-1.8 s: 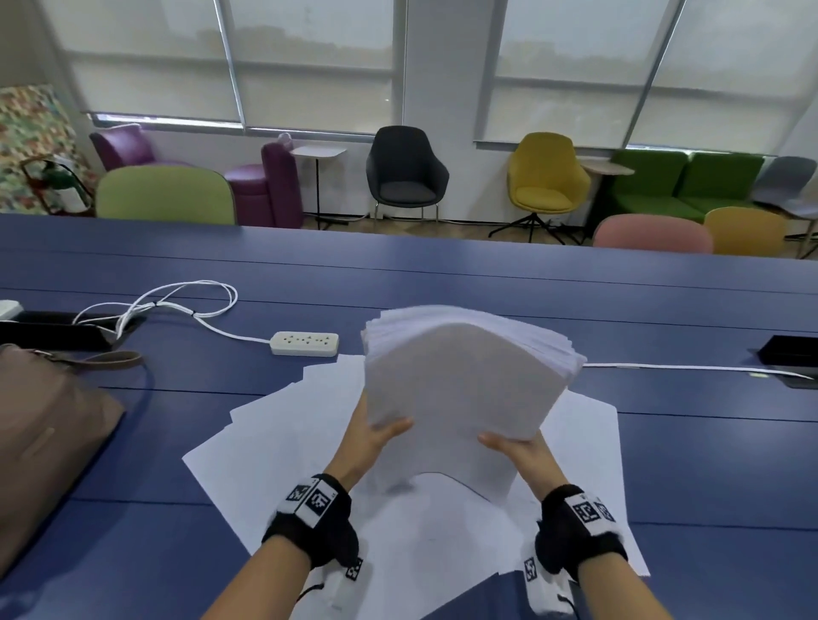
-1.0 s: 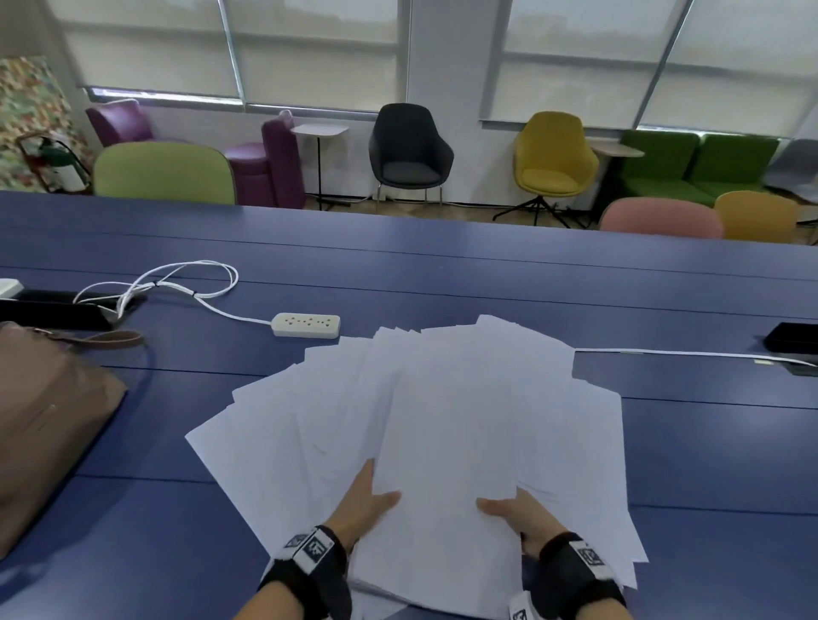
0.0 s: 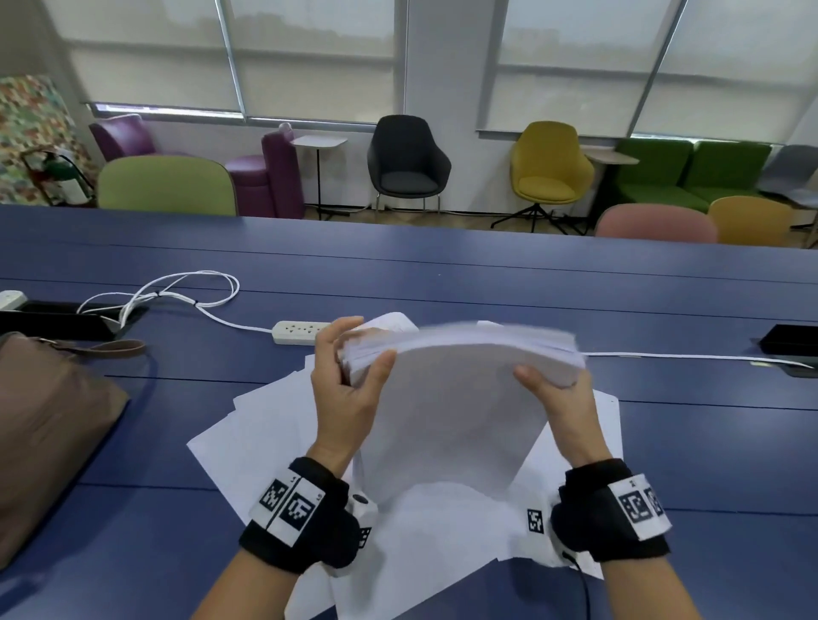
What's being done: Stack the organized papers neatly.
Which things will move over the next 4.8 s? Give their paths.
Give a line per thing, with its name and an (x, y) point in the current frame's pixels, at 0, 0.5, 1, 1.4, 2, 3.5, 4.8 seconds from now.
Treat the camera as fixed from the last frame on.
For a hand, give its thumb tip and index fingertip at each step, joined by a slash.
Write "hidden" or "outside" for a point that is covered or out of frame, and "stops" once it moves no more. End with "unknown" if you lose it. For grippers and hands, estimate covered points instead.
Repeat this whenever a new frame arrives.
thick stack of white paper: (454, 409) (451, 402) (453, 374) (441, 406) (473, 406) (438, 423) (459, 400)
left hand: (388, 349)/(361, 319) (390, 359)/(365, 332) (394, 364)/(387, 359) (400, 355)/(389, 345) (341, 405)/(339, 403) (368, 409)/(308, 375) (401, 346)/(395, 333)
right hand: (509, 368)/(520, 348) (500, 380)/(507, 363) (493, 382)/(501, 366) (461, 355)/(459, 300) (561, 341)/(565, 332) (432, 392)/(442, 386) (491, 375)/(504, 370)

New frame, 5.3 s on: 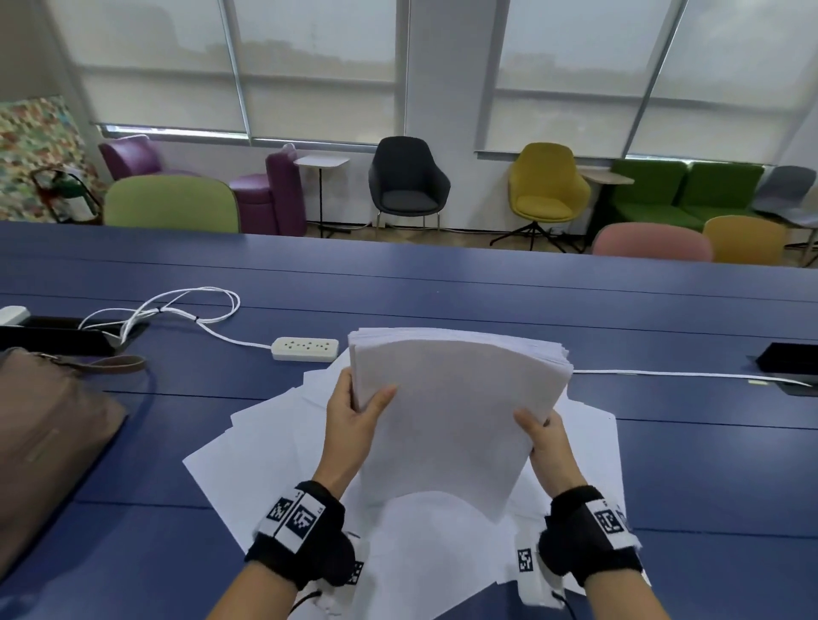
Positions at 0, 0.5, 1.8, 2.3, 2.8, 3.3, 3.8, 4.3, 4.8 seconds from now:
thick stack of white paper: (450, 419) (450, 413) (443, 413) (445, 444) (447, 469) (404, 384) (392, 411) (399, 396) (405, 390)
white sheet with printed text: (357, 354) (357, 354) (357, 354) (357, 354) (357, 354) (414, 340) (440, 333) (449, 342) (462, 360)
left hand: (392, 384)/(380, 368) (396, 378)/(384, 350) (391, 426)/(374, 404) (397, 454)/(389, 447) (404, 468)/(393, 459) (362, 409)/(359, 395) (351, 427)/(345, 424) (366, 410)/(363, 409) (371, 402)/(349, 390)
right hand: (505, 409)/(497, 391) (585, 362)/(509, 360) (469, 456)/(477, 442) (483, 463)/(499, 458) (480, 489)/(488, 480) (477, 401)/(468, 404) (472, 415)/(475, 407) (464, 418)/(478, 414) (457, 434)/(474, 431)

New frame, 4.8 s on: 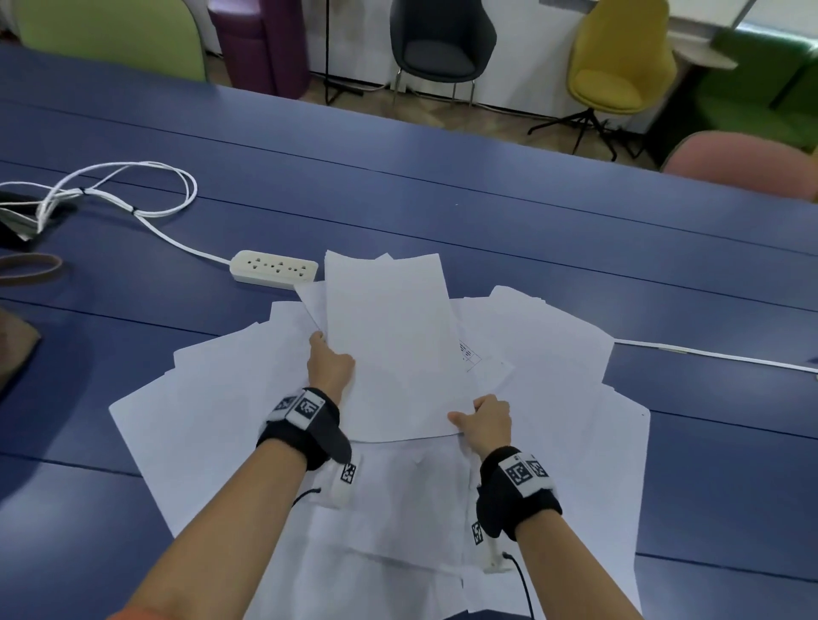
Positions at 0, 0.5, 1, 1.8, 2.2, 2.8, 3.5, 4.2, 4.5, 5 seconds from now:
thick stack of white paper: (394, 348) (392, 371) (426, 398) (402, 430) (454, 452) (485, 452) (474, 477) (478, 490) (487, 483) (485, 499)
white sheet with printed text: (476, 360) (468, 382) (475, 393) (484, 408) hidden hidden hidden hidden hidden hidden
left hand: (349, 358)/(324, 337) (345, 377)/(343, 345) (364, 378)/(356, 371) (328, 360)/(319, 379) (377, 377)/(389, 405) (390, 416)/(401, 429) (429, 468)/(430, 430) (424, 483)/(418, 467) (436, 457)/(428, 429) (443, 476)/(441, 463)
right hand: (450, 412)/(472, 407) (436, 412)/(455, 419) (495, 392)/(491, 389) (449, 472)/(465, 434) (504, 473)/(515, 453) (552, 452)/(549, 437) (510, 509)/(529, 507) (520, 532)/(537, 526) (540, 515)/(558, 512) (540, 521)/(541, 506)

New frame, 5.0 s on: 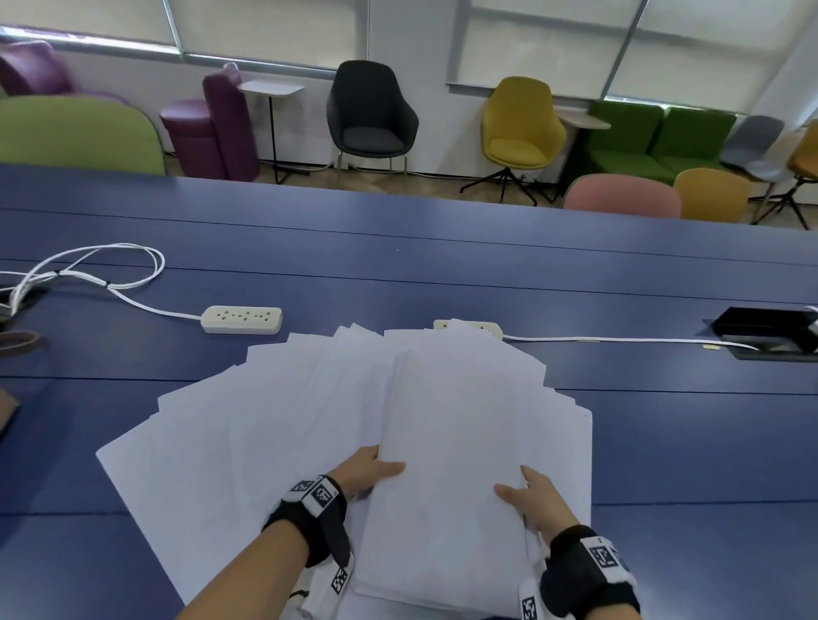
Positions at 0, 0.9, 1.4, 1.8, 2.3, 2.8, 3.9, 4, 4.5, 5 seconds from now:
thick stack of white paper: (447, 479) (440, 474) (477, 356) (446, 418) (458, 412) (452, 416) (434, 435) (435, 436) (481, 326) (448, 402)
left hand: (407, 462)/(406, 456) (412, 463)/(391, 433) (402, 387)/(386, 357) (369, 358)/(348, 301) (388, 361)/(366, 318) (394, 377)/(380, 335) (385, 476)/(375, 460) (386, 474)/(376, 449) (393, 426)/(378, 397) (389, 403)/(361, 378)
right hand: (495, 490)/(496, 479) (475, 488)/(506, 472) (510, 398)/(529, 405) (532, 410)/(517, 345) (541, 414)/(568, 343) (541, 408)/(591, 343) (468, 494)/(465, 486) (469, 494)/(469, 474) (485, 432)/(501, 409) (489, 422)/(493, 409)

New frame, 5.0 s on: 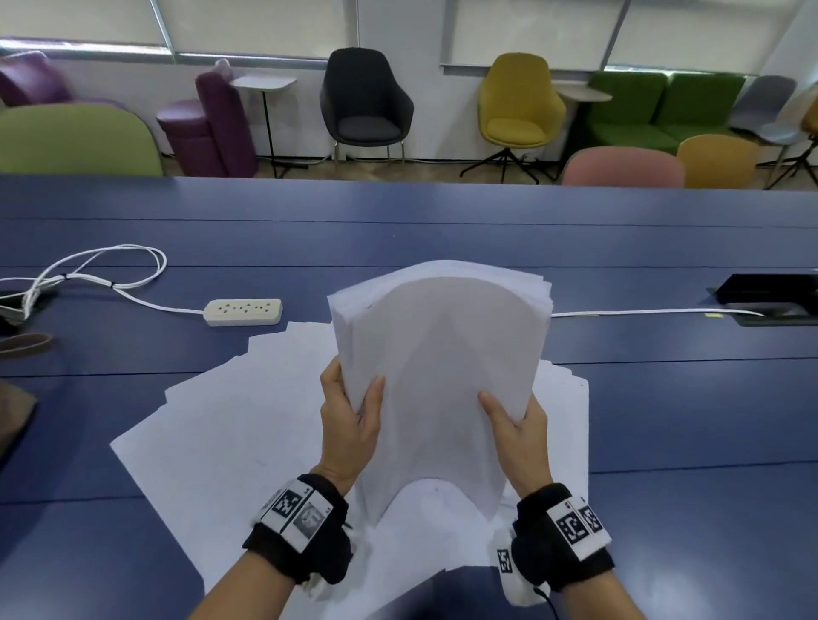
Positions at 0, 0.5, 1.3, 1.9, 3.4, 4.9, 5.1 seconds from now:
thick stack of white paper: (438, 377) (498, 426) (498, 430) (493, 441) (527, 327) (468, 482) (468, 483)
left hand: (380, 381)/(352, 358) (453, 416)/(442, 413) (400, 387)/(391, 385) (426, 404)/(423, 418) (473, 356)/(468, 337) (392, 429)/(375, 432) (376, 407)/(365, 422)
right hand: (481, 396)/(485, 383) (533, 441)/(540, 450) (540, 446)/(540, 448) (527, 479)/(530, 464) (585, 385)/(596, 372) (515, 489)/(510, 475) (518, 484)/(509, 468)

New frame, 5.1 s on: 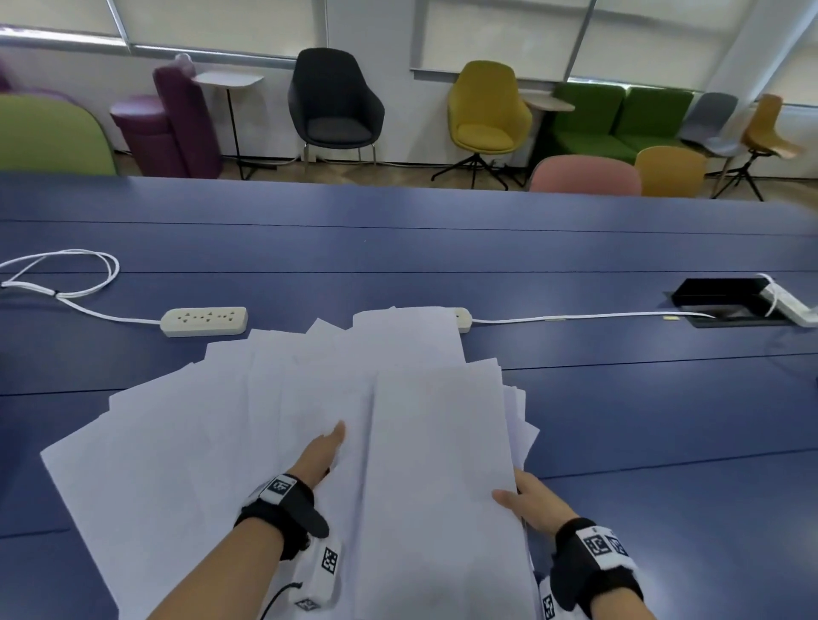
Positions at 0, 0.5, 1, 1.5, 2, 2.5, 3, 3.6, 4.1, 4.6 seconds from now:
thick stack of white paper: (442, 492) (430, 451) (432, 387) (437, 395) (443, 379) (441, 390) (432, 388) (433, 395) (440, 388) (433, 376)
left hand: (347, 418)/(337, 434) (379, 438)/(374, 415) (329, 390)/(340, 347) (310, 350)/(354, 325) (367, 443)/(333, 339) (368, 342)/(336, 297) (376, 362)/(365, 340) (294, 367)/(307, 380) (334, 363)/(304, 314) (347, 399)/(305, 310)
right hand: (491, 491)/(482, 475) (477, 458)/(483, 443) (479, 400)/(489, 376) (514, 376)/(514, 332) (484, 355)/(497, 345) (518, 377)/(505, 325) (481, 383)/(490, 376) (500, 370)/(517, 380) (498, 379)/(497, 366) (486, 356)/(481, 359)

